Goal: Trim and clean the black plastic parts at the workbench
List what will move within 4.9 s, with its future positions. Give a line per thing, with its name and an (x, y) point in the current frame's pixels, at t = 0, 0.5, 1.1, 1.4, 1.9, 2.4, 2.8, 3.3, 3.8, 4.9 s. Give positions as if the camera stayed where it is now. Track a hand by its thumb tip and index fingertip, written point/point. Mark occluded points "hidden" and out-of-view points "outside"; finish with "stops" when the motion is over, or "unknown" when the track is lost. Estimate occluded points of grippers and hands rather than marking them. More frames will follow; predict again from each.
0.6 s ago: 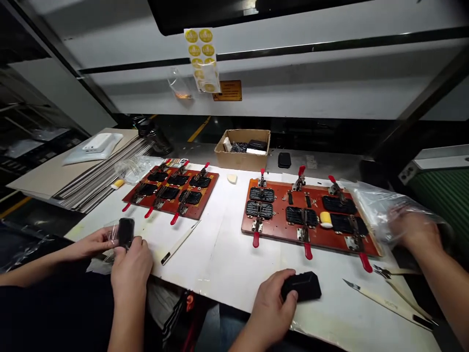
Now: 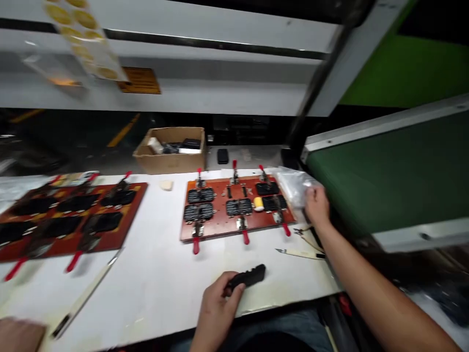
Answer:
black plastic cover: (247, 278) (268, 287) (248, 294) (245, 298) (237, 312) (237, 315) (232, 303) (238, 343) (243, 323) (259, 277)
small clear plastic bag: hidden (262, 258) (255, 269) (259, 269) (253, 281) (254, 288) (260, 274) (243, 296) (251, 288) hidden
left hand: (245, 284)/(244, 281) (253, 281)/(249, 283) (241, 284)/(234, 285) (239, 287)/(233, 289) (231, 296)/(225, 302) (231, 305)/(223, 309) (226, 296)/(223, 299) (246, 337)/(249, 313) (244, 323)/(242, 307) (249, 303)/(249, 282)
right hand: (312, 188)/(310, 191) (279, 248)/(272, 258) (275, 262)/(269, 262) (277, 257)/(276, 268) (268, 271)/(264, 275) (270, 269)/(265, 272) (275, 266)/(280, 272) (249, 308)/(245, 296) (259, 291)/(259, 280) (256, 307)/(244, 298)

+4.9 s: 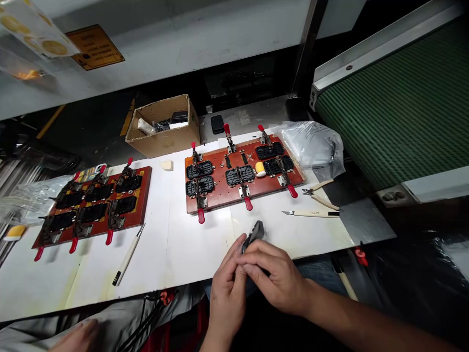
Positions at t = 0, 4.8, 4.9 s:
black plastic cover: (254, 240) (140, 246) (140, 246)

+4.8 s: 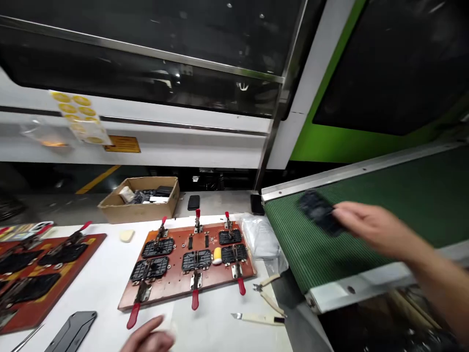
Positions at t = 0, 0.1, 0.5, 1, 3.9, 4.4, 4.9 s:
black plastic cover: hidden (279, 255) (196, 328) (197, 296) hidden (213, 234) (213, 234)
black plastic cover: (158, 247) (158, 247) (158, 247) (158, 247) (158, 247) (158, 247) (171, 298)
red-handled toggle clamp: (162, 229) (162, 229) (162, 229) (162, 229) (179, 223) (179, 217) (179, 217)

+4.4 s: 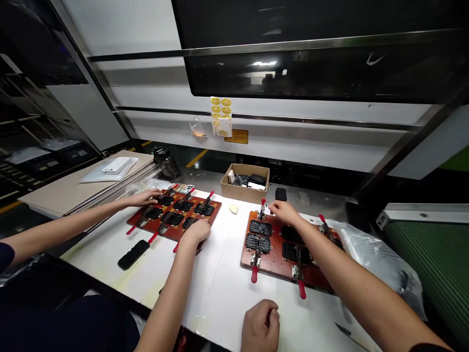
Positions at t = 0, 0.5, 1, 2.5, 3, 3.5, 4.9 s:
black plastic cover: (260, 228) (270, 275) (285, 351) hidden hidden (264, 339) (287, 351)
cream-handled nippers: hidden hidden (403, 316) outside outside (401, 341) hidden
left hand: (260, 237)/(260, 231) (270, 318)/(261, 293) (315, 347)/(288, 306) unknown

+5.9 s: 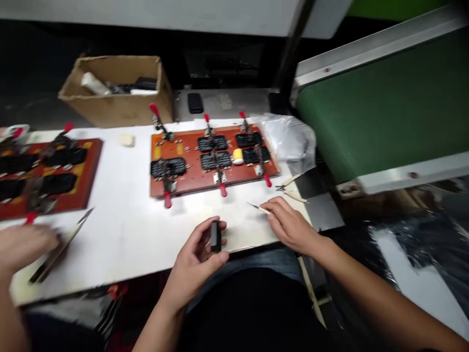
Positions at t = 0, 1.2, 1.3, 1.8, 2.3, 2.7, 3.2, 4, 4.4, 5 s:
black plastic cover: (215, 237) (208, 249) (208, 249) (210, 251) (220, 258) (205, 236) (211, 246) (215, 247) (217, 249) (207, 236)
cream-handled craft knife: (267, 211) (229, 261) (229, 260) (230, 257) (248, 222) (239, 237) (238, 238) (236, 256) (237, 247) (271, 202)
left hand: (228, 252)/(218, 221) (222, 263)/(210, 228) (223, 263)/(211, 227) (223, 266)/(213, 230) (233, 277)/(225, 239) (189, 238)/(189, 222) (217, 259)/(213, 226) (219, 264)/(220, 228) (221, 265)/(221, 230) (218, 236)/(196, 215)
right hand: (269, 218)/(258, 207) (235, 261)/(215, 255) (236, 262)/(216, 256) (236, 260)/(216, 256) (231, 228)/(239, 231) (220, 247)/(223, 242) (236, 243)/(221, 233) (236, 258)/(224, 251) (237, 245)/(224, 239) (271, 204)/(262, 195)

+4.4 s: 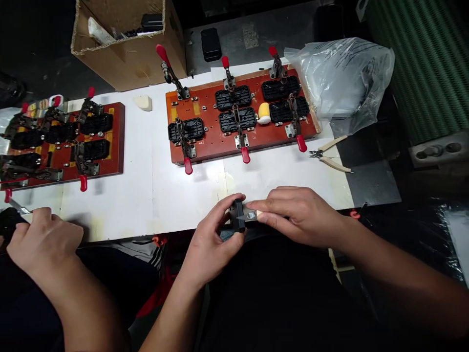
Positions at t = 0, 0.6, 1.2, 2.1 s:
black plastic cover: (238, 215) (228, 202) (229, 201) (234, 205)
cream-handled craft knife: (259, 215) (301, 170) (307, 170) (307, 170)
yellow and white sponge: (264, 113) (264, 113) (265, 122) (240, 190)
left hand: (243, 230)/(243, 197) (240, 202)/(216, 181) (242, 217)/(226, 184) (246, 221)/(233, 189)
right hand: (261, 214)/(247, 206) (304, 171)/(292, 160) (261, 138)/(257, 116) (239, 196)/(238, 190)

